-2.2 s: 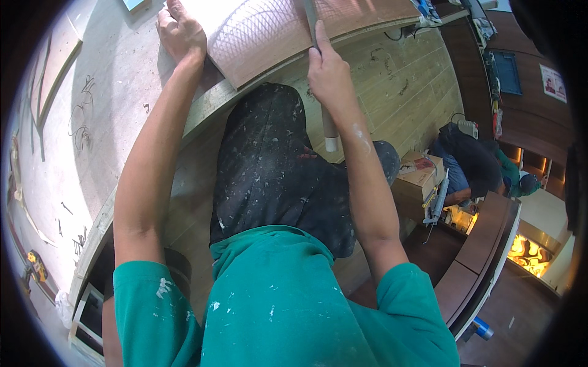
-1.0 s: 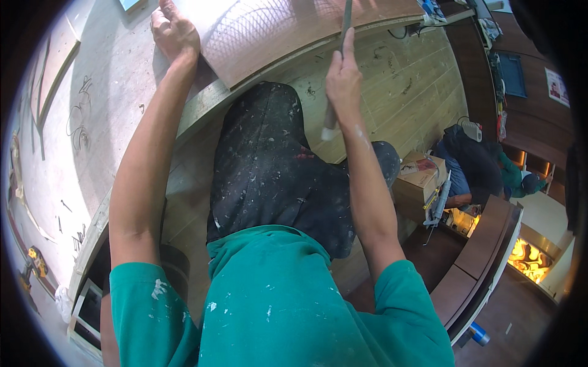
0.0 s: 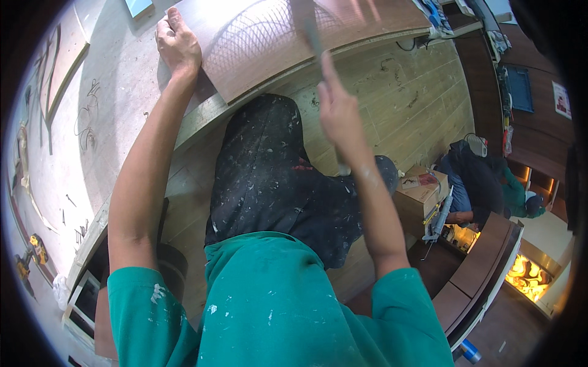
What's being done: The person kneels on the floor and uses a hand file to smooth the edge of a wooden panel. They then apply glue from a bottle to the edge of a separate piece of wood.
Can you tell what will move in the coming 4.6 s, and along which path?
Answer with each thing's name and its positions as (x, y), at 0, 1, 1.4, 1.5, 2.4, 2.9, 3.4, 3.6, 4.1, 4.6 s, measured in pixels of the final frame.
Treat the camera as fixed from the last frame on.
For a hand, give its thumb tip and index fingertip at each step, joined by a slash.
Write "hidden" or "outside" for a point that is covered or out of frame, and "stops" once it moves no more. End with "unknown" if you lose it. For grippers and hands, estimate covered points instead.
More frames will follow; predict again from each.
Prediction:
metal hand file: (327, 90) (392, 60) (368, 69) (395, 58) (328, 81) (405, 189) (384, 184) (381, 188) (382, 188) (386, 180)
brown and white laminated wooden panel: (292, 29) (283, 34) (283, 31) (293, 31) (296, 28) (297, 12) stops
left hand: (173, 8)/(174, 16) (174, 8)/(172, 18) (176, 9)/(174, 20) (178, 7)/(178, 18) (184, 7)/(179, 13) (245, 111)/(217, 57) (391, 63)/(377, 19) (416, 57)/(411, 21) (411, 62)/(411, 28) (311, 106)/(295, 54)
right hand: (329, 80)/(336, 51) (387, 48)/(391, 30) (366, 56)/(371, 32) (381, 48)/(388, 30) (313, 82)/(328, 47) (405, 179)/(414, 169) (391, 175)/(394, 168) (389, 180)/(392, 173) (388, 179)/(392, 172) (393, 170)/(396, 163)

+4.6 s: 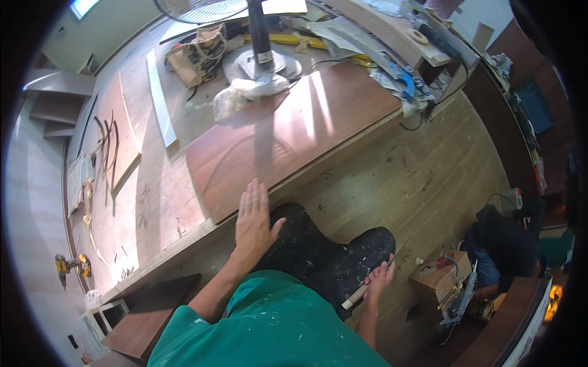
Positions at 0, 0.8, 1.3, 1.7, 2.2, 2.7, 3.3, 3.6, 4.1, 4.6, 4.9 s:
metal hand file: (379, 272) (317, 217) (294, 218) (277, 227) (287, 212) (278, 218) (256, 224) (253, 227) (243, 236) (234, 241) (255, 223)
brown and white laminated wooden panel: (287, 138) (294, 138) (302, 148) (300, 150) (299, 151) stops
left hand: (283, 220)/(261, 185) (246, 155)/(232, 140) (221, 151)/(201, 140) unknown
right hand: (384, 263)/(391, 254) (315, 214)/(319, 187) (297, 208)/(299, 181) (286, 215)/(287, 186) (284, 214)/(288, 188) (269, 218)/(275, 192) (250, 230)/(253, 201) (246, 233)/(249, 205) (245, 235)/(245, 208) (237, 239)/(236, 211) (252, 225)/(253, 197)

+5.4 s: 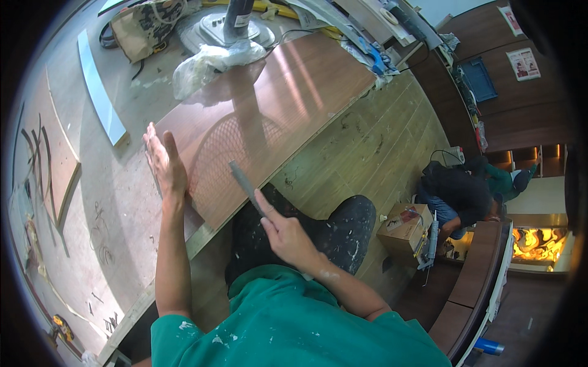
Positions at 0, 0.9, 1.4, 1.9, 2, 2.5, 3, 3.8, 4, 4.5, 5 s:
metal hand file: (267, 218) (335, 147) (351, 133) (372, 177) (371, 222) (380, 260) (379, 204) (352, 244) (357, 267) (391, 181) (367, 79)
brown and white laminated wooden panel: (262, 119) (265, 121) (258, 116) (270, 101) (270, 101) (270, 101) (270, 101) (270, 101) (272, 112) (272, 122) (294, 83)
left hand: (166, 134)/(149, 125) (162, 143)/(146, 134) (174, 148)/(150, 138) (326, 168)/(302, 123) (348, 142)/(330, 101) (356, 113)/(352, 80) (174, 229)/(153, 228) (195, 233)/(170, 213) (197, 239)/(172, 219) (184, 203)/(194, 222) (188, 199)/(193, 221)
right hand: (273, 211)/(269, 178) (333, 138)/(336, 116) (348, 118)/(352, 99) (376, 172)/(383, 161) (373, 214)/(380, 204) (382, 255)/(388, 249) (378, 201)/(384, 187) (350, 247)/(348, 243) (352, 268)/(351, 265) (382, 175)/(389, 189) (359, 76)/(367, 85)

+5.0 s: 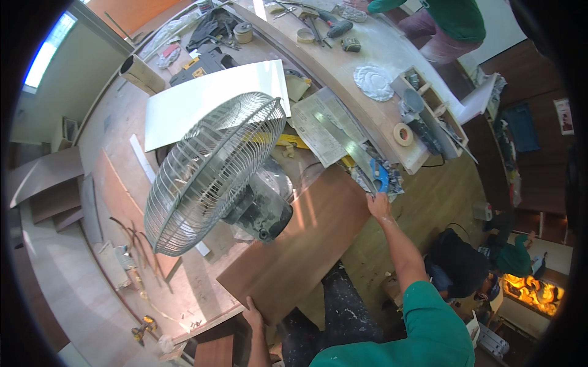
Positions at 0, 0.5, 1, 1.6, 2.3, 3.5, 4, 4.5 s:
metal hand file: (374, 195) (362, 215) (376, 243) (379, 251) (350, 236) hidden hidden hidden
brown and white laminated wooden panel: (299, 243) (282, 301) outside (220, 355) (211, 332) (183, 345) (192, 338) (187, 343)
yellow glue bottle with red cap: hidden hidden hidden hidden (183, 167) (183, 167) (188, 157) (123, 255)
left hand: (249, 296)/(250, 297) (249, 361)/(244, 356) outside outside (198, 365)/(184, 362) outside outside outside/(166, 366)
right hand: (366, 195)/(374, 198) (361, 219)/(367, 222) (376, 250)/(384, 247) (371, 268)/(374, 268) (346, 253)/(349, 253) (184, 206)/(184, 197) (187, 156)/(189, 149) (125, 253)/(124, 232)

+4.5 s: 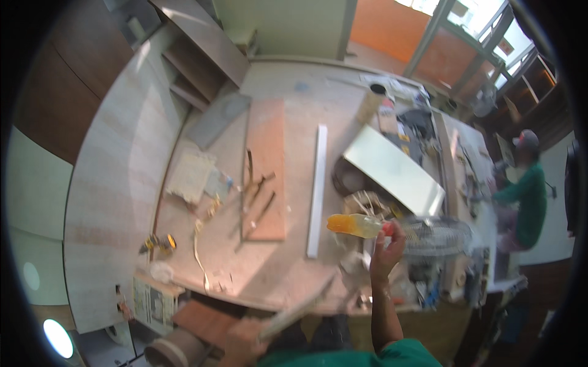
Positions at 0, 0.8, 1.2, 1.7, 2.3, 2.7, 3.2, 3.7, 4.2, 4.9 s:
brown and white laminated wooden panel: (294, 314) (344, 321) (345, 321) (341, 332) (348, 328) (342, 330) (336, 328) stops
yellow glue bottle with red cap: (360, 226) (377, 352) (400, 345) (452, 325) outside outside outside outside outside outside
left hand: (275, 336)/(269, 325) (334, 323)/(321, 317) (395, 290)/(385, 278) (314, 355)/(317, 335) (329, 347)/(332, 331) (330, 351)/(334, 336) stops
right hand: (380, 231)/(392, 220) (384, 354)/(376, 350) (397, 357)/(408, 343) (459, 340)/(458, 331) outside outside outside outside outside/(342, 361) outside/(328, 366)

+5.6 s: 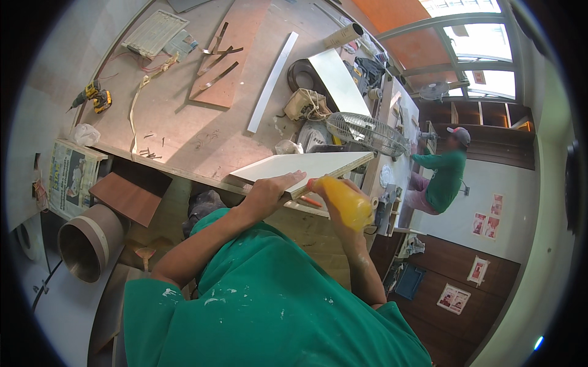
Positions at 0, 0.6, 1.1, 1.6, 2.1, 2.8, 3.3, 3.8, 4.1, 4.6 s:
yellow glue bottle with red cap: (345, 202) (349, 206) (356, 201) (321, 223) (359, 189) (327, 222) (382, 176) (410, 166) (404, 162) (393, 165)
right hand: (320, 206)/(319, 188) (323, 204)/(323, 188) (325, 193)/(326, 190) (307, 216)/(307, 196) (343, 183)/(341, 174) (318, 209)/(318, 193) (366, 169)/(362, 169) (394, 158)/(395, 154) (390, 155)/(390, 154) (381, 156)/(382, 154)

